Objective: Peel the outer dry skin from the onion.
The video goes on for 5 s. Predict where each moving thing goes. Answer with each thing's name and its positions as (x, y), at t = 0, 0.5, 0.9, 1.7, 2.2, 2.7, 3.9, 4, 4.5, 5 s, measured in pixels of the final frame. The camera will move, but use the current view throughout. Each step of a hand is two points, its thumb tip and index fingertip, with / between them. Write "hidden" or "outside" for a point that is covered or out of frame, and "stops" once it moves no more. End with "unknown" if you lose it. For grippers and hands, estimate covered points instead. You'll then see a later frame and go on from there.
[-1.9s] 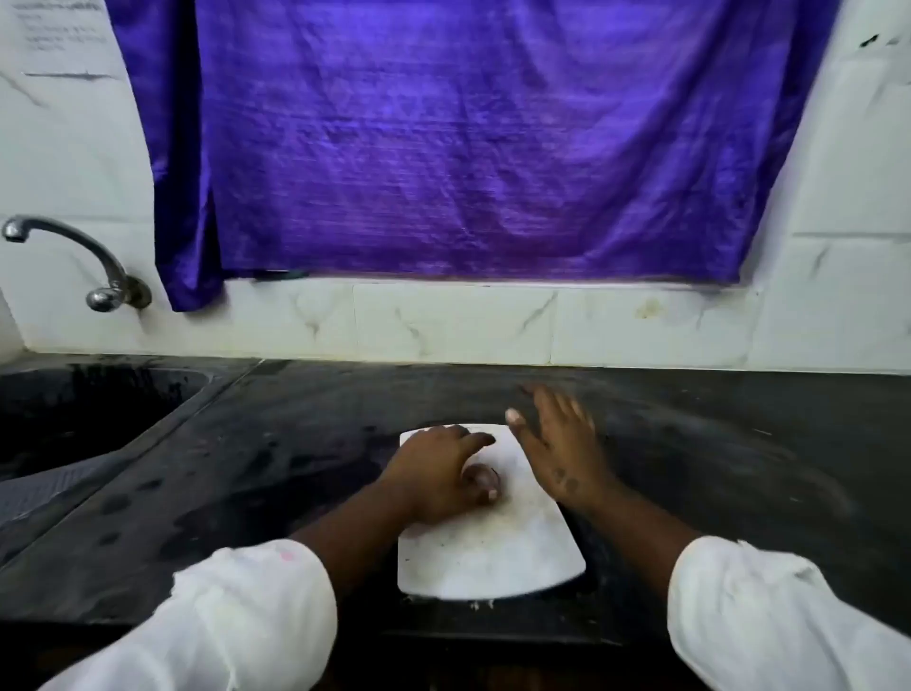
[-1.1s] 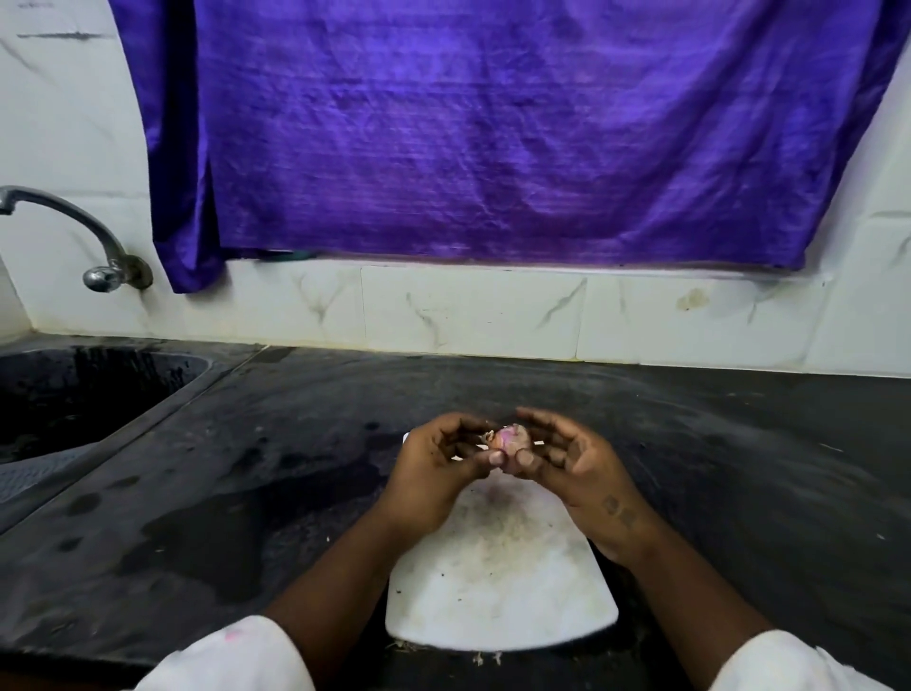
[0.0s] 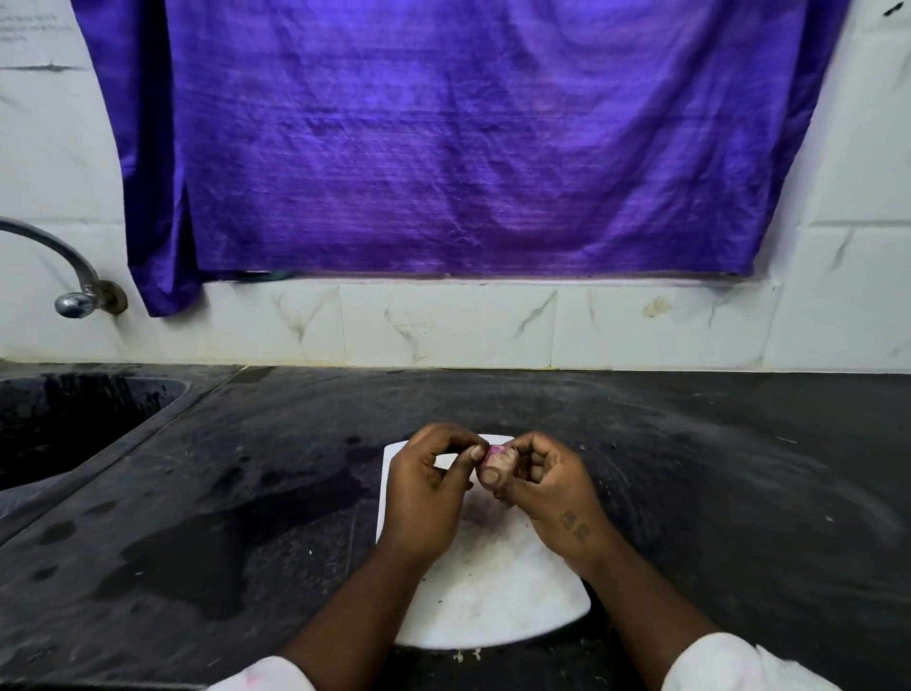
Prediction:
small red onion: (500, 463) (504, 457) (512, 452) (513, 442) (507, 451) (501, 451) (501, 458) stops
left hand: (473, 451)/(484, 450) (478, 454)/(487, 456) (469, 439)/(475, 448) (478, 456)/(488, 453) (474, 469)/(478, 464) (481, 460)/(486, 448) (497, 473)/(485, 430) (495, 475)/(486, 424) (487, 474)/(489, 410) (486, 479)/(495, 409)
right hand: (484, 474)/(501, 461) (486, 471)/(507, 461) (486, 475)/(515, 452) (504, 457)/(516, 438) (495, 473)/(513, 443) (514, 443)/(506, 441) (515, 450)/(498, 431) stops

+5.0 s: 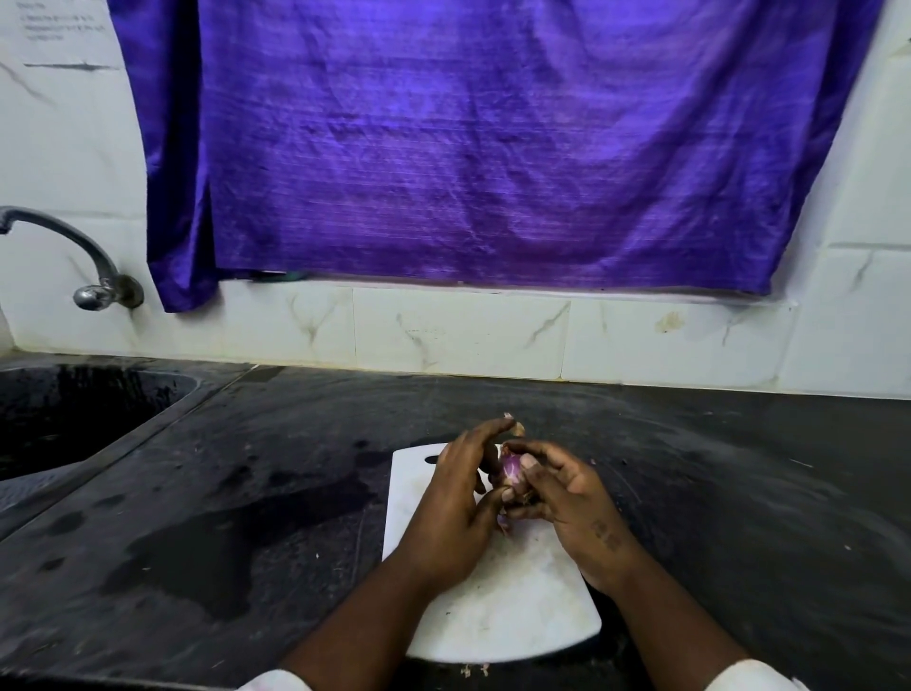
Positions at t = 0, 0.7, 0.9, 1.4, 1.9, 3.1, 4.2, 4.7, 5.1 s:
left hand: (498, 490)/(510, 420) (512, 484)/(507, 408) (514, 483)/(504, 403) (507, 493)/(523, 421) (492, 461)/(468, 399) (505, 469)/(504, 453) (487, 467)/(497, 441) (478, 470)/(477, 432) (485, 463)/(488, 433)
right hand: (524, 461)/(507, 445) (528, 453)/(505, 446) (531, 452)/(508, 445) (526, 457)/(505, 446) (513, 470)/(512, 439) (518, 468)/(511, 446) (512, 477)/(508, 453) (514, 476)/(512, 451) (519, 466)/(513, 438)

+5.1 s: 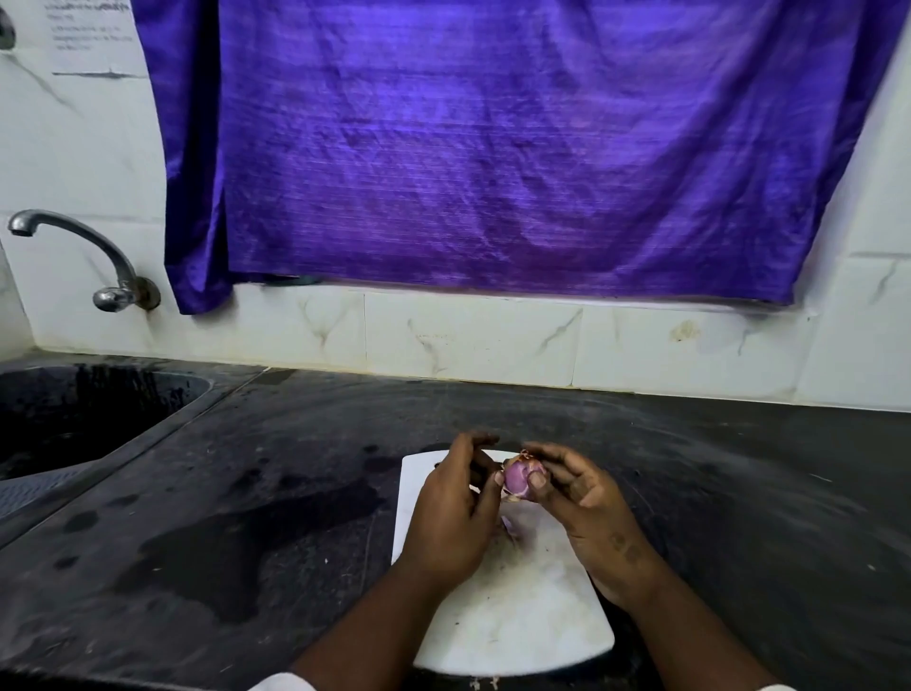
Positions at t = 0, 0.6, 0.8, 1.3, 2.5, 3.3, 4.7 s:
left hand: (496, 471)/(500, 441) (468, 492)/(489, 469) (470, 480)/(489, 458) (501, 475)/(498, 430) (498, 476)/(499, 426) (498, 481)/(503, 430) (498, 473)/(507, 447)
right hand: (531, 475)/(525, 446) (547, 465)/(529, 447) (530, 478)/(522, 445) (522, 486)/(520, 462) (520, 491)/(522, 455) (518, 498)/(520, 462) (523, 486)/(521, 443)

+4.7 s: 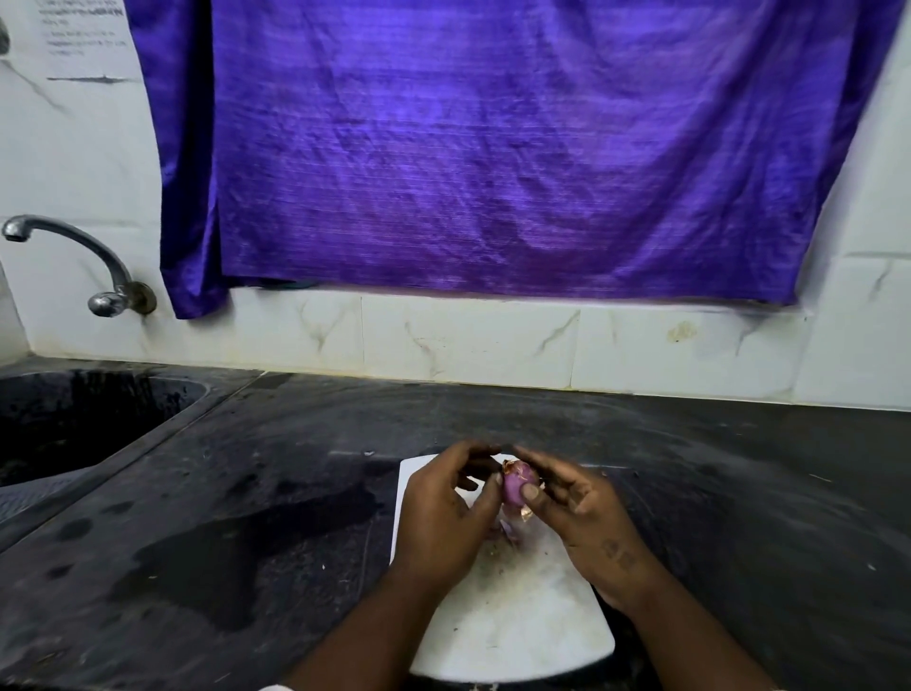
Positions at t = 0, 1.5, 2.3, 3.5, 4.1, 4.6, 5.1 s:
small red onion: (520, 484) (520, 487) (531, 474) (527, 476) (536, 466) (532, 472) (516, 488)
left hand: (496, 476)/(505, 451) (494, 479)/(502, 446) (462, 481)/(476, 472) (508, 474)/(508, 447) (505, 475)/(519, 459) (481, 484)/(502, 472) (489, 468)/(504, 444)
right hand: (522, 489)/(519, 446) (513, 509)/(512, 468) (527, 477)/(532, 450) (522, 491)/(527, 460) (547, 470)/(541, 448) (535, 480)/(539, 459) (517, 492)/(512, 473)

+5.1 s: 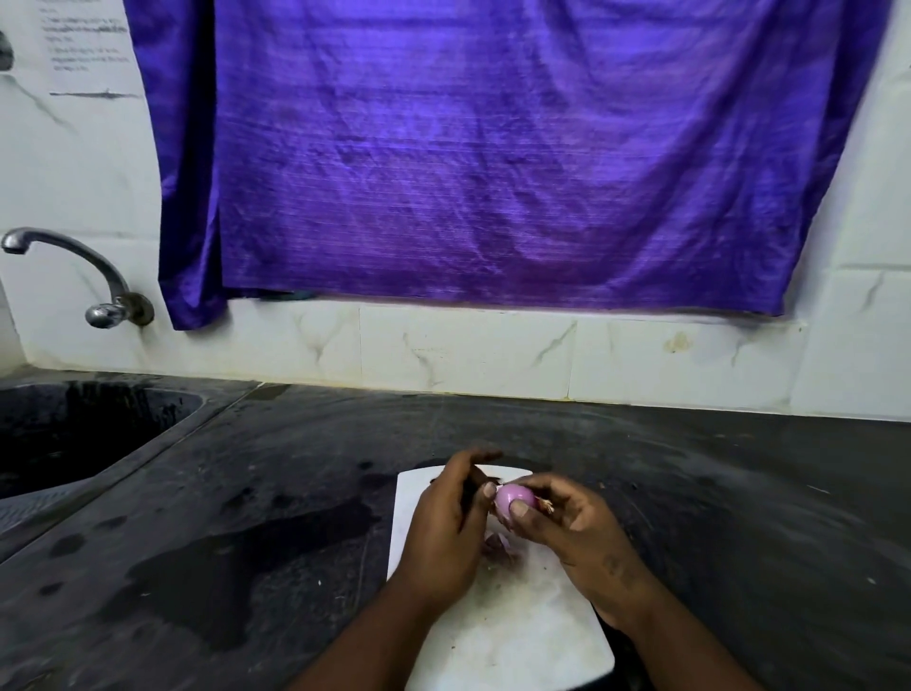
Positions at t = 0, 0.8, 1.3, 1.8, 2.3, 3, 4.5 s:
small red onion: (514, 502) (522, 490) (520, 497) (527, 499) (524, 498) (522, 500) (535, 479)
left hand: (486, 482)/(502, 457) (519, 495)/(515, 475) (473, 490)/(482, 485) (474, 506)/(494, 484) (518, 502)/(504, 468) (510, 505)/(506, 477) (489, 480)/(504, 466)
right hand: (515, 506)/(510, 487) (527, 495)/(527, 492) (519, 497)/(527, 496) (541, 484)/(528, 481) (530, 491)/(531, 486) (521, 504)/(534, 493) (547, 480)/(549, 466)

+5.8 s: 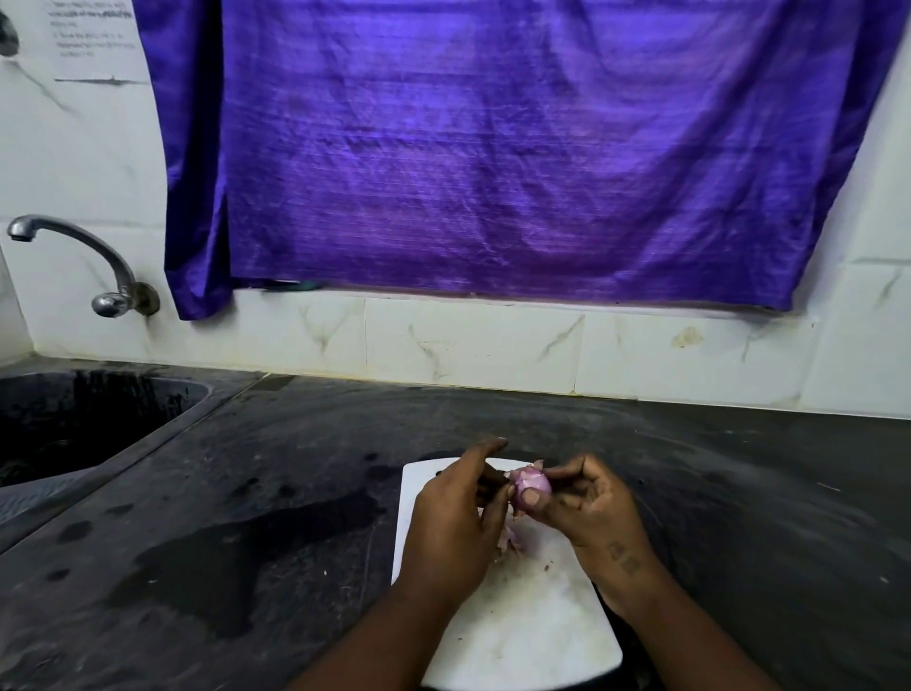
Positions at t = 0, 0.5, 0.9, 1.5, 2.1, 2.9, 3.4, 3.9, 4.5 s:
left hand: (503, 488)/(508, 443) (526, 506)/(522, 481) (478, 485)/(478, 472) (488, 486)/(495, 470) (504, 506)/(529, 459) (500, 488)/(506, 444) (475, 485)/(480, 442) (521, 488)/(518, 458) (491, 493)/(493, 453)
right hand: (526, 500)/(545, 481) (525, 499)/(543, 486) (527, 507)/(549, 492) (539, 486)/(535, 464) (520, 511)/(523, 478) (520, 515)/(519, 467) (544, 490)/(539, 465) (536, 489)/(532, 469) (521, 509)/(535, 479)

